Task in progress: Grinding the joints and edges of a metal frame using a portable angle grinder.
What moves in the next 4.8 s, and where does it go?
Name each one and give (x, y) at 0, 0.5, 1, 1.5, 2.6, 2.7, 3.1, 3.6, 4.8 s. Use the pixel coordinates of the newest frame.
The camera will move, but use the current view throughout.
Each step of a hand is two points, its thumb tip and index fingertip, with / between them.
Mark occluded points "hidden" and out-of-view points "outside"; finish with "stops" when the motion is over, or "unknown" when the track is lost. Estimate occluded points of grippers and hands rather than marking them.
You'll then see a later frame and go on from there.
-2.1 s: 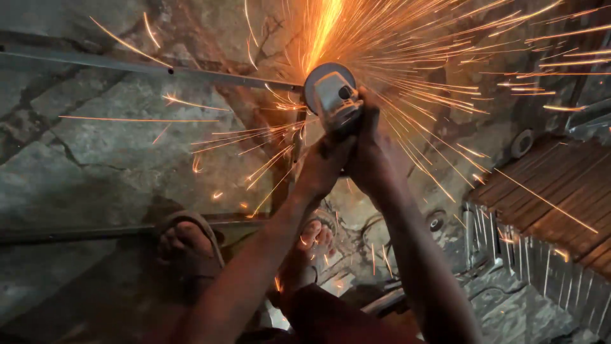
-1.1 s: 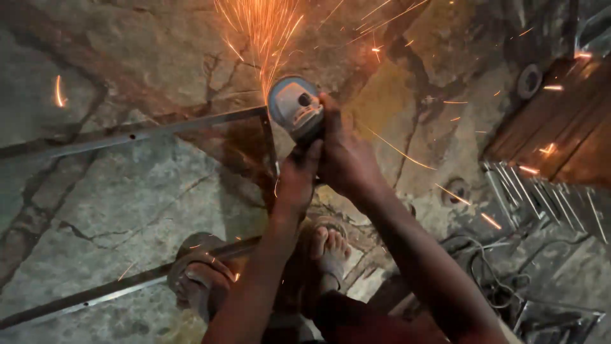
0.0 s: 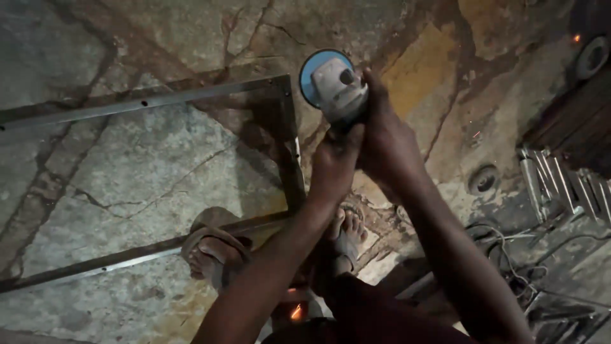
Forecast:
angle grinder with blue disc: (343, 103) (327, 109) (315, 102) (306, 97) (318, 108) (322, 108) (336, 96) (333, 100) (327, 106)
left hand: (355, 133)/(356, 132) (347, 128)/(343, 124) (341, 129)/(344, 117) (334, 124)/(335, 117) (347, 137)/(348, 116) (347, 137)/(350, 118) (351, 131)/(352, 115) (348, 132)/(347, 116) (342, 137)/(339, 134)
right hand: (348, 137)/(371, 73) (339, 136)/(355, 70) (327, 132)/(337, 68) (314, 126)/(328, 60) (336, 139)/(330, 75) (333, 142)/(333, 74) (334, 131)/(358, 62) (329, 131)/(353, 71) (330, 134)/(352, 74)

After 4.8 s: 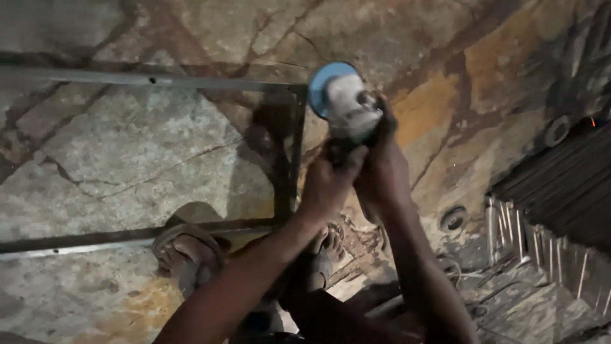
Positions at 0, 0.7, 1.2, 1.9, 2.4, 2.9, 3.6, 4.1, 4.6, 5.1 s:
angle grinder with blue disc: (353, 120) (348, 118) (364, 135) (289, 139) (277, 120) (278, 111) (126, 112) (49, 105) (264, 161) (436, 189)
rectangular metal frame: (148, 161) (148, 161) (148, 161) (148, 161) (148, 161) (148, 161) (148, 161) (148, 161) (148, 161) (77, 150)
left hand: (361, 152)/(356, 149) (358, 142)/(340, 126) (346, 214)/(307, 207) (307, 174)/(314, 146) (290, 141)/(296, 129) (293, 138)/(280, 132) (146, 140)/(172, 122) (71, 137)/(125, 125) (270, 187)/(284, 169) (146, 265)/(146, 247)
right hand: (352, 148)/(387, 97) (356, 142)/(385, 94) (349, 160)/(394, 110) (265, 168)/(303, 106) (257, 150)/(294, 94) (264, 147)/(301, 93) (132, 150)/(135, 89) (66, 146)/(54, 83) (251, 186)/(279, 146) (429, 196)/(457, 178)

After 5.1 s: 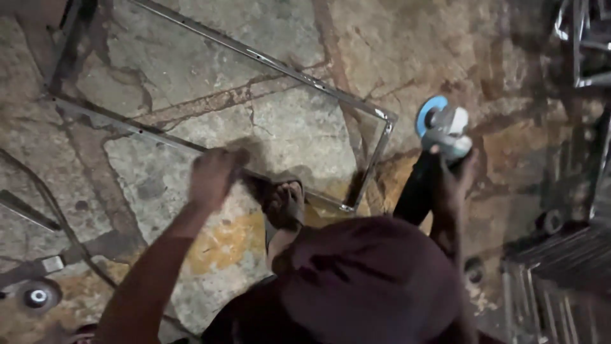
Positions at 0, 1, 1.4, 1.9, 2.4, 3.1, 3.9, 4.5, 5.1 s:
angle grinder with blue disc: (443, 145) (442, 132) (444, 80) (401, 88) (383, 93) (333, 122) (354, 121) (447, 124) (453, 142)
rectangular metal frame: (220, 103) (258, 89) (269, 75) (267, 86) (264, 85) (260, 86) (256, 74) (245, 65) (216, 76)
left hand: (233, 176)/(239, 160) (300, 140)/(309, 120) (303, 138)/(313, 119) (308, 130)/(318, 110) (307, 132)/(318, 108) (267, 149)/(267, 125) (255, 153)/(265, 127) (237, 136)/(220, 129) (198, 74)/(198, 103)
right hand: (438, 148)/(457, 139) (426, 132)/(459, 120) (430, 83)/(462, 69) (389, 101)/(415, 78) (379, 105)/(403, 85) (329, 134)/(356, 100) (341, 133)/(370, 111) (445, 128)/(462, 122) (453, 133)/(480, 130)

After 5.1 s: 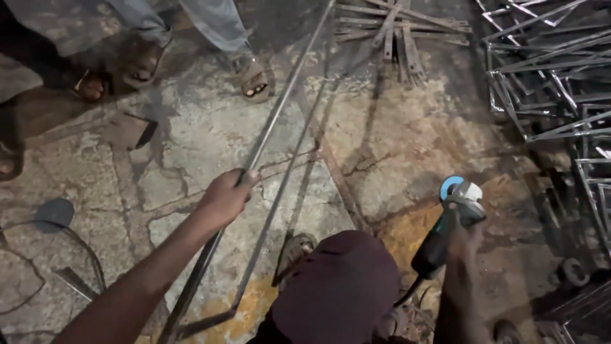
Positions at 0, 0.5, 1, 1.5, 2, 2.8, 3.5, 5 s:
angle grinder with blue disc: (456, 214) (443, 186) (425, 187) (438, 201) (448, 227) (454, 222) (457, 216) (419, 214)
rectangular metal frame: (260, 182) (156, 219) (108, 295) (107, 191) (221, 195) (248, 159) (264, 180) (294, 208)
left hand: (254, 172)/(251, 192) (119, 277)/(134, 286) (65, 292)/(87, 296) (110, 185)/(121, 183) (260, 187)/(260, 180) (280, 184)/(270, 169) (258, 223)/(260, 216) (421, 225)/(421, 235)
right hand: (452, 205)/(476, 201) (432, 186)/(462, 185) (418, 187)/(421, 185) (427, 201)/(445, 192) (443, 224)/(471, 226) (450, 216)/(464, 215) (454, 214)/(465, 211) (410, 215)/(430, 210)

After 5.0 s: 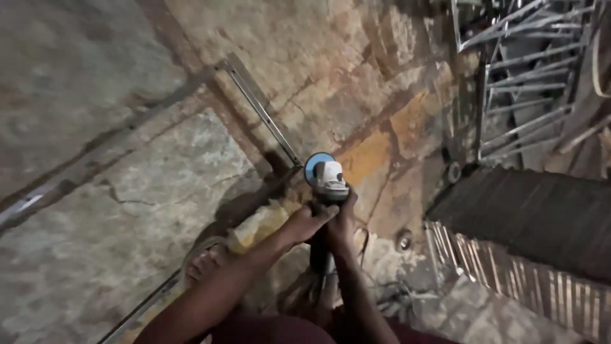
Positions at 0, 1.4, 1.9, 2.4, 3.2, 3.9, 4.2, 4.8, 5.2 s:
angle grinder with blue disc: (329, 193) (323, 182) (322, 181) (320, 178) (320, 181) (314, 182) (320, 188) stops
left hand: (333, 212)/(331, 213) (328, 199)/(326, 190) (329, 200)/(329, 194) (329, 199)/(330, 198) (325, 203)/(330, 205) (321, 204)/(324, 203) (326, 212)/(327, 202) stops
right hand: (319, 204)/(343, 187) (320, 200)/(342, 170) (318, 199)/(335, 168) (314, 194)/(331, 171) (313, 201)/(338, 169) (314, 204)/(333, 170) (314, 207)/(339, 176) (312, 203)/(331, 174) (309, 205)/(328, 176)

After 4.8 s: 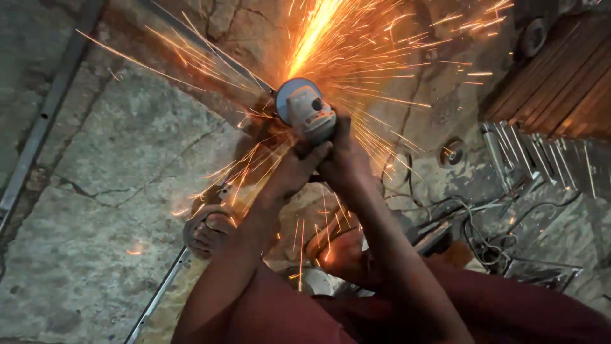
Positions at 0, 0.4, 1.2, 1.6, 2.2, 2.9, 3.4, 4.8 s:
angle grinder with blue disc: (315, 122) (313, 130) (325, 127) (320, 128) (315, 128) (319, 126) (312, 120) (331, 143)
left hand: (326, 146)/(328, 137) (326, 152)/(330, 143) (337, 150)/(336, 138) (330, 153)/(334, 144) (327, 151)/(333, 142) (330, 153)/(332, 144) (324, 144)/(323, 133) (341, 165)/(338, 151)
right hand: (310, 149)/(331, 107) (306, 154)/(326, 112) (323, 150)/(340, 111) (317, 161)/(341, 110) (323, 150)/(338, 105) (314, 158)/(337, 110) (309, 147)/(333, 103) (323, 160)/(347, 125)

